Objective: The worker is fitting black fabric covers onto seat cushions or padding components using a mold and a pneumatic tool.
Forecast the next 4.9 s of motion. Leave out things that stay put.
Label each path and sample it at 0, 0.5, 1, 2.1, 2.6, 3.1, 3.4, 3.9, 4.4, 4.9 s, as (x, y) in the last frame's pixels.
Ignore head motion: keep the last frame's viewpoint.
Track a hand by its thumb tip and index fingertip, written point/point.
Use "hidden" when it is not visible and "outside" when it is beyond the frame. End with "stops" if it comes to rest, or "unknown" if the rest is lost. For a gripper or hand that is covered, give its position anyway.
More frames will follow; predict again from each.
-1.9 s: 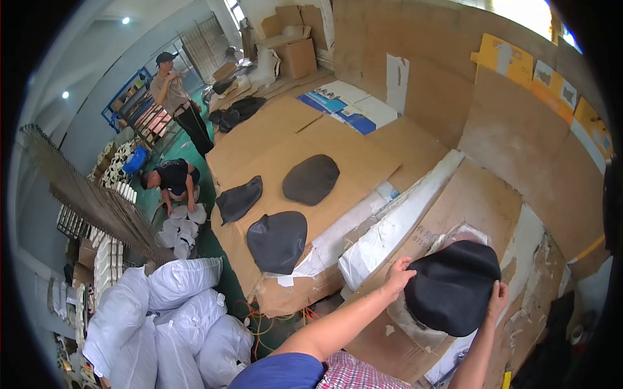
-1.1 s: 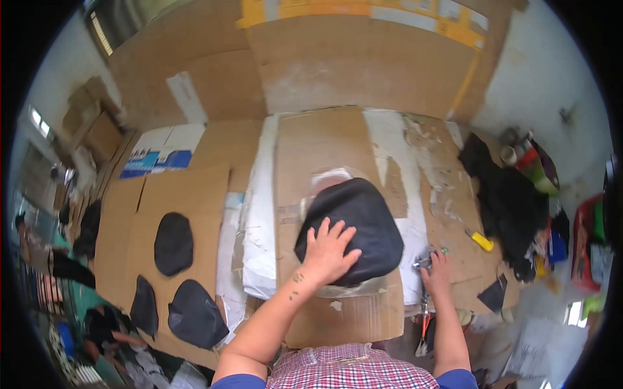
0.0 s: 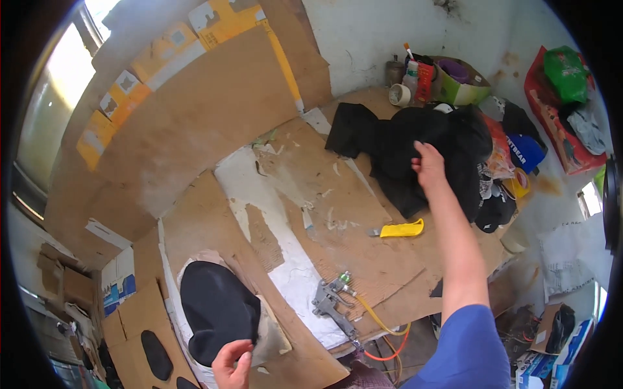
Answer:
black fabric seat cover: (428, 156) (314, 286) (199, 271) (212, 324) (177, 343) (200, 330) (201, 343) (214, 323) (216, 302) (213, 304)
metal pneumatic spray gun: (333, 304) (333, 304) (333, 304) (333, 304) (331, 305) (360, 307) outside outside outside outside
left hand: (249, 355)/(246, 344) (289, 297)/(294, 281) (151, 343)/(153, 315) (197, 327)/(197, 319) (220, 337)/(209, 318) (211, 348)/(200, 331) (225, 360)/(217, 336) (208, 347)/(210, 332) (201, 349)/(204, 337) (196, 358)/(201, 340)
right hand: (417, 142)/(418, 144) (332, 327)/(326, 298) (213, 222)/(201, 214) (274, 308)/(273, 283) (342, 307)/(338, 288) (371, 315)/(370, 286) outside outside outside outside

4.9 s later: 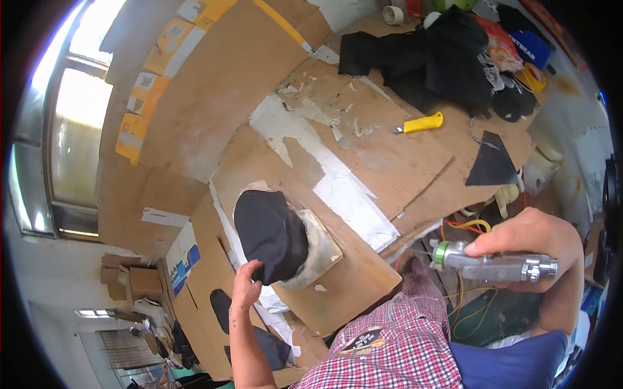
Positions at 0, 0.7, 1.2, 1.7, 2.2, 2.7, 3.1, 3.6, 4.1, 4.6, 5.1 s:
black fabric seat cover: (271, 235) (261, 235) (224, 272) (201, 314) (192, 338) (214, 318) (236, 287) (244, 272) (242, 270) (250, 258) (250, 258)
metal pneumatic spray gun: (494, 264) (432, 193) (319, 334) outside outside outside outside outside (486, 334) (463, 295) (479, 241)
left hand: (257, 285)/(261, 265) (311, 268)/(300, 242) (321, 278)/(297, 255) (337, 250)/(314, 229) (339, 314)/(341, 299) (257, 268)/(254, 261) (268, 253)/(271, 249) (265, 265)/(267, 258) (288, 293)/(284, 285) (277, 314)/(279, 321) (282, 310)/(278, 308)
right hand: (502, 286)/(477, 245) (422, 252)/(374, 194) (274, 388)/(229, 339) outside outside outside outside outside outside/(402, 381) outside/(373, 345) (411, 388)/(382, 295)

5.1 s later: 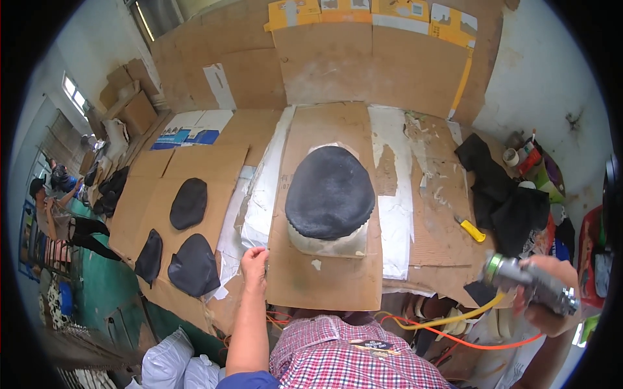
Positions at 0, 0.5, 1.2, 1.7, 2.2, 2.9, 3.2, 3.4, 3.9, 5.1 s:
black fabric seat cover: (330, 194) (330, 193) (250, 231) (152, 193) (158, 208) stops
metal pneumatic spray gun: (531, 282) (528, 249) (422, 242) (416, 249) (425, 235) (434, 219) stops
left hand: (268, 252)/(264, 248) (309, 231)/(306, 234) (197, 220)/(204, 215) (134, 202)/(136, 198) (191, 248)/(194, 249) (264, 344)/(263, 344) (261, 350)/(256, 350) (275, 336)/(270, 334) (283, 337)/(284, 337) (284, 341)/(283, 339)
right hand: (525, 313)/(528, 265) (524, 280)/(524, 234) (409, 253)/(412, 241) (392, 256)/(397, 238) (399, 246)/(400, 230) (419, 229)/(418, 219) (372, 273)/(364, 258) (368, 268)/(360, 255) stops

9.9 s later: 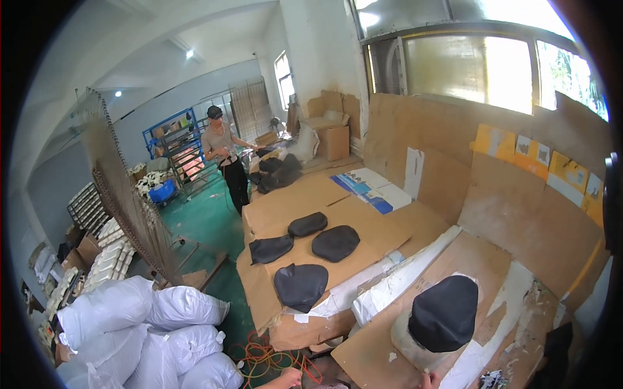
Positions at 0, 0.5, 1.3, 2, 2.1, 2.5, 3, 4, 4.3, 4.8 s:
metal pneumatic spray gun: (491, 380) (491, 380) (491, 380) (491, 380) (491, 380) (491, 380) (491, 386) outside outside outside
left hand: (301, 375)/(301, 375) (291, 358)/(292, 358) (313, 351)/(316, 350) outside (312, 388)/(314, 388) (367, 329)/(367, 332) (405, 323)/(402, 325) (457, 292)/(458, 277) (428, 315)/(440, 302) (432, 315)/(442, 309)
right hand: (417, 386)/(426, 370) (415, 387)/(424, 377) outside outside outside outside outside/(488, 383) outside outside outside

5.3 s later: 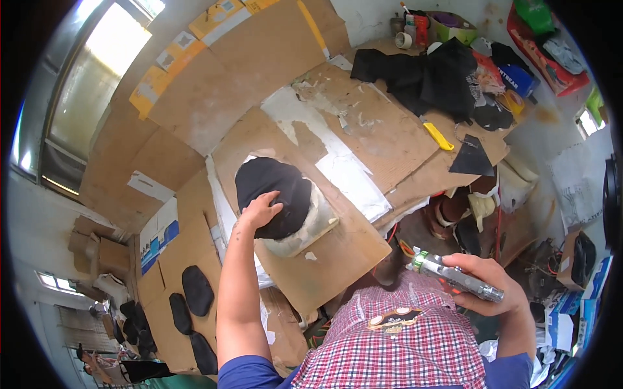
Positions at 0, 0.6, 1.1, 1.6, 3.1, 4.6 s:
black fabric seat cover: (274, 196) (274, 196) (272, 192) (268, 182) (186, 275) (227, 219)
metal pneumatic spray gun: (455, 275) (508, 201) (478, 88) (432, 54) (201, 387) (384, 159)
left hand: (281, 205)/(278, 192) (275, 214)/(272, 198) (280, 220)/(278, 199) (305, 212)/(296, 190) (371, 253)/(375, 240) (278, 225)/(280, 229)
right hand: (455, 301)/(448, 257) (505, 242)/(492, 203) (496, 134)/(471, 108) (470, 106)/(439, 82) outside/(213, 375) (457, 181)/(420, 113)

